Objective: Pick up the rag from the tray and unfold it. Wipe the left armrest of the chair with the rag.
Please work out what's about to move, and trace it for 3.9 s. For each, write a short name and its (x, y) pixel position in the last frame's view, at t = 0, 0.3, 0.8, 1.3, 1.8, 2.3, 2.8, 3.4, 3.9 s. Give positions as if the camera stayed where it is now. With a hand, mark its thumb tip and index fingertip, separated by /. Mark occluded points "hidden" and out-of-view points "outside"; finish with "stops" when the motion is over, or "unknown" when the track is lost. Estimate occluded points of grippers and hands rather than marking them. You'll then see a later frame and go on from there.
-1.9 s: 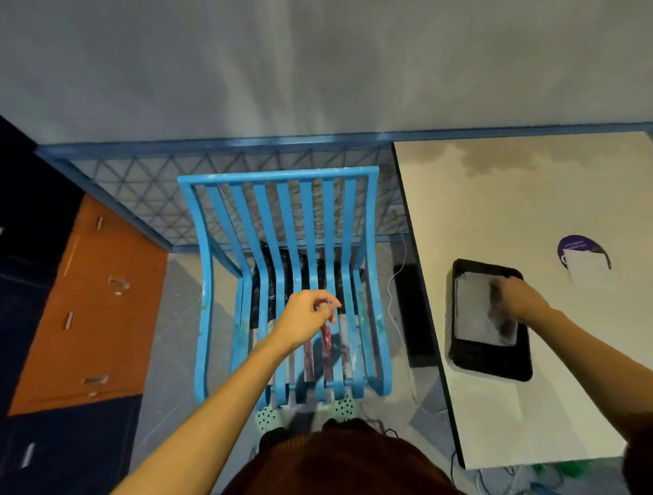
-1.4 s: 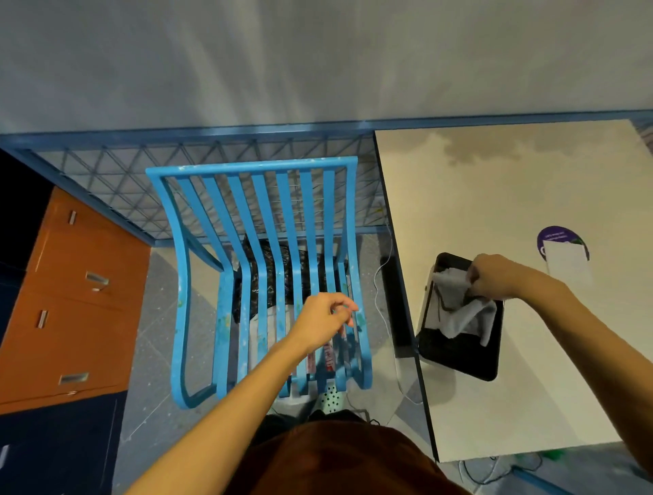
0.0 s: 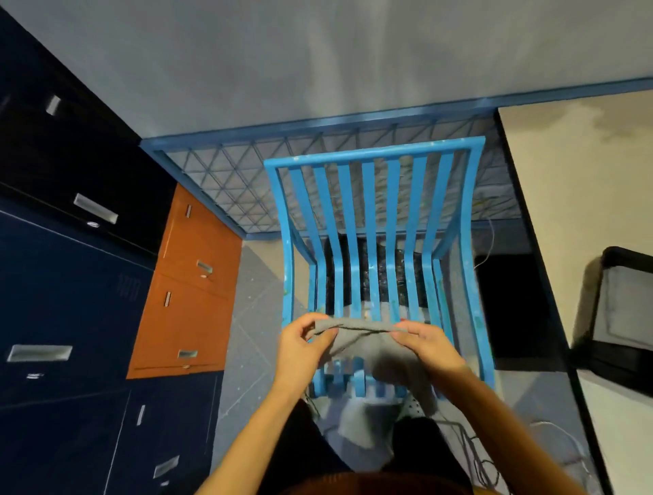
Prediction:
gray rag: (369, 349) (329, 335) (331, 347) (343, 396) (305, 392) (281, 372) (288, 366) (287, 342) (283, 338)
left hand: (335, 333)/(336, 328) (316, 342)/(317, 332) (329, 351)/(325, 334) (340, 427)/(343, 397) (279, 402)/(267, 380) (287, 389)/(287, 379) (278, 358)/(286, 359) (261, 338)/(275, 335) (261, 341)/(271, 334)
right hand: (391, 335)/(386, 341) (334, 323)/(331, 325) (335, 344)/(330, 335) (342, 398)/(337, 383) (306, 392)/(297, 391) (278, 396)/(268, 380) (284, 377)/(275, 359) (283, 348)/(276, 330) (280, 350)/(277, 327)

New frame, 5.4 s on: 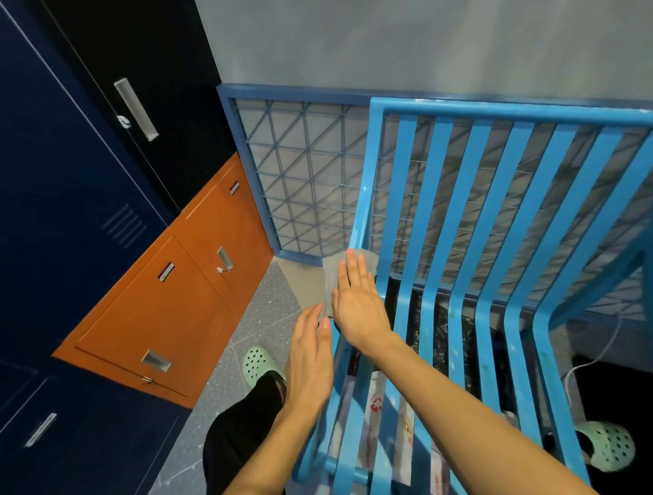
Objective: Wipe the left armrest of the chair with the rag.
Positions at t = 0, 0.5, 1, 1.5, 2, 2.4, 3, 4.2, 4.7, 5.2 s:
gray rag: (345, 278) (340, 295) (350, 249) (339, 301) (339, 310) (352, 247) (335, 314) (319, 367) (311, 394) (339, 303)
left hand: (323, 318)/(320, 299) (322, 317)/(315, 296) (322, 317)/(318, 299) (315, 315)/(313, 298) (314, 315)/(314, 299) (326, 284)/(333, 274) (301, 315)/(314, 304) (290, 365)/(303, 355) (285, 355)/(301, 348) (301, 339)/(315, 329)
right hand: (338, 286)/(347, 258) (332, 306)/(342, 275) (339, 261)/(351, 232) (326, 315)/(339, 283) (327, 331)/(336, 296) (346, 257)/(355, 228) (324, 326)/(338, 294) (308, 378)/(322, 334) (300, 414)/(316, 365) (326, 316)/(340, 284)

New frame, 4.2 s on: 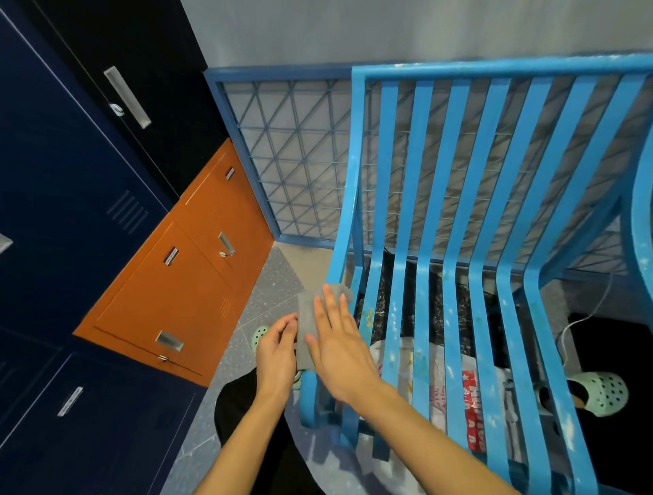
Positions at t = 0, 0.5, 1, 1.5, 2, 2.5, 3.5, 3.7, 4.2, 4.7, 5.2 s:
gray rag: (318, 322) (313, 345) (335, 266) (321, 312) (334, 268) (327, 298) (332, 278) (335, 264) (327, 302) (342, 232) (354, 152)
left hand: (292, 323)/(304, 313) (287, 314)/(302, 308) (300, 298)/(313, 289) (287, 302)/(304, 293) (286, 303)/(306, 294) (287, 303)/(308, 296) (286, 303)/(307, 295) (286, 303)/(307, 297) (288, 301)/(310, 297) (316, 233)/(330, 235) (334, 209)/(342, 201)
right hand: (309, 331)/(320, 293) (304, 363)/(315, 320) (323, 278)/(335, 249) (311, 336)/(321, 298) (322, 282)/(334, 251) (314, 313)/(326, 277) (316, 292)/(326, 260) (319, 278)/(329, 247) (309, 322)/(319, 285) (329, 249)/(334, 220) (346, 172)/(339, 143)

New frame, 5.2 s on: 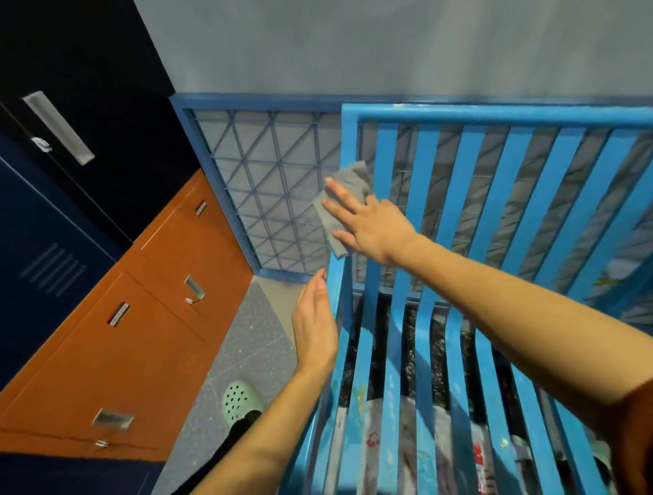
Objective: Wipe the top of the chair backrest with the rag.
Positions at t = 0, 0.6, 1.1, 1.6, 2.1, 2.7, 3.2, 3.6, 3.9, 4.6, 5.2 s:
gray rag: (343, 206) (343, 227) (343, 130) (354, 108) (394, 106) (412, 106) (399, 112) (403, 109) (390, 123) (409, 114) (446, 116)
left hand: (318, 281)/(328, 266) (313, 266)/(326, 257) (334, 165)/(334, 158) (329, 113)/(337, 109) (350, 85)/(368, 90) (376, 70)/(390, 82) (356, 86)/(358, 119) (357, 82)/(362, 120) (361, 78)/(357, 118) (381, 62)/(384, 96) (380, 80)/(366, 122)
right hand: (333, 230)/(325, 194) (334, 250)/(328, 229) (355, 137)/(359, 133) (337, 98)/(350, 103) (366, 107)/(365, 102) (374, 105)/(383, 101) (374, 104)/(378, 109) (377, 102)/(382, 101) (365, 99)/(377, 118) (384, 102)/(384, 98) (427, 95)/(435, 110)

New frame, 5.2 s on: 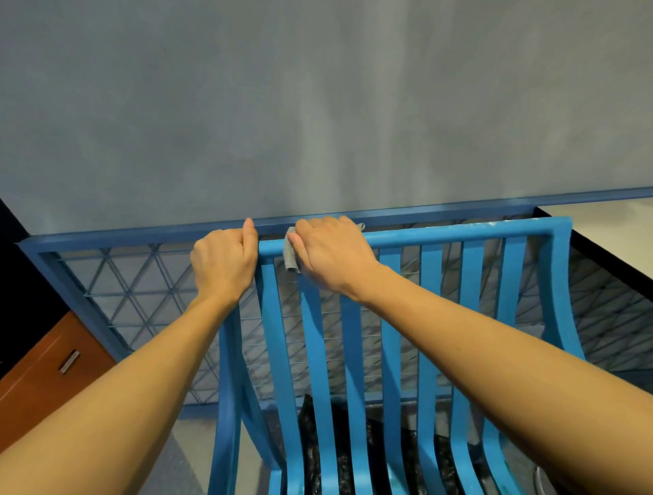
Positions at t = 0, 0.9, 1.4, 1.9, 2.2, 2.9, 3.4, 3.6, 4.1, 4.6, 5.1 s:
gray rag: (316, 245) (293, 250) (344, 248) (293, 248) (292, 247) (286, 244) (243, 251) (229, 259) (238, 402) (229, 259) (288, 250)
left hand: (244, 218)/(240, 257) (245, 218)/(245, 236) (245, 219)/(241, 249) (239, 222)/(237, 252) (239, 225)/(240, 251) (236, 211)/(252, 228) (208, 213)/(232, 238) (192, 208)/(214, 227) (206, 230)/(235, 248) (190, 200)/(229, 233) (262, 219)/(264, 246)
right hand: (291, 230)/(306, 240) (269, 233)/(285, 239) (333, 227)/(346, 238) (263, 234)/(280, 245) (274, 238)/(290, 245) (248, 239)/(258, 233) (218, 267)/(219, 250) (215, 293)/(209, 274) (210, 441)/(214, 421) (213, 285)/(200, 263) (258, 261)/(261, 234)

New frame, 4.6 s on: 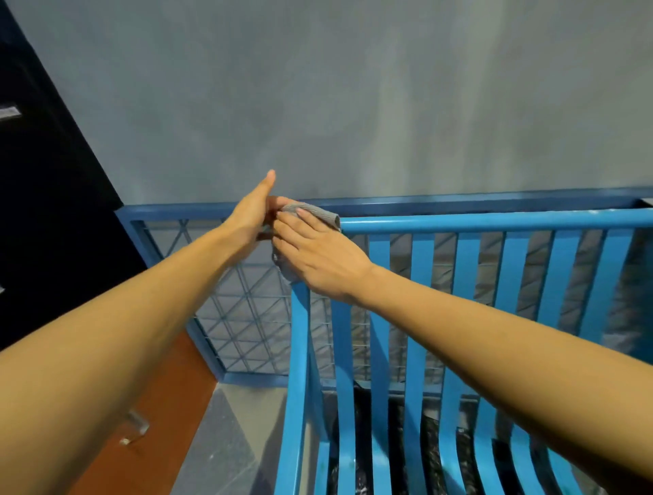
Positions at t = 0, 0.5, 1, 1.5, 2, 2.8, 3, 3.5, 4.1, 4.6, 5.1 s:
gray rag: (306, 233) (363, 228) (413, 228) (475, 224) (450, 221) (561, 224) (596, 223) (531, 218) (600, 218) (649, 221) outside
left hand: (275, 173)/(306, 208) (343, 195)/(341, 222) (370, 199)/(363, 228) (396, 196)/(399, 199) (391, 197)/(389, 206) (389, 198)/(389, 209) (388, 198)/(388, 209) (462, 197)/(457, 205) (481, 196)/(476, 206) (554, 193)/(530, 229) (539, 198)/(521, 219)
right hand: (292, 256)/(279, 235) (334, 236)/(336, 211) (392, 229)/(399, 217) (452, 209)/(464, 223) (423, 206)/(434, 220) (539, 212)/(541, 218) (573, 209)/(574, 217) (497, 202)/(496, 217) (576, 211)/(582, 220) (633, 197)/(645, 221) (643, 192)/outside

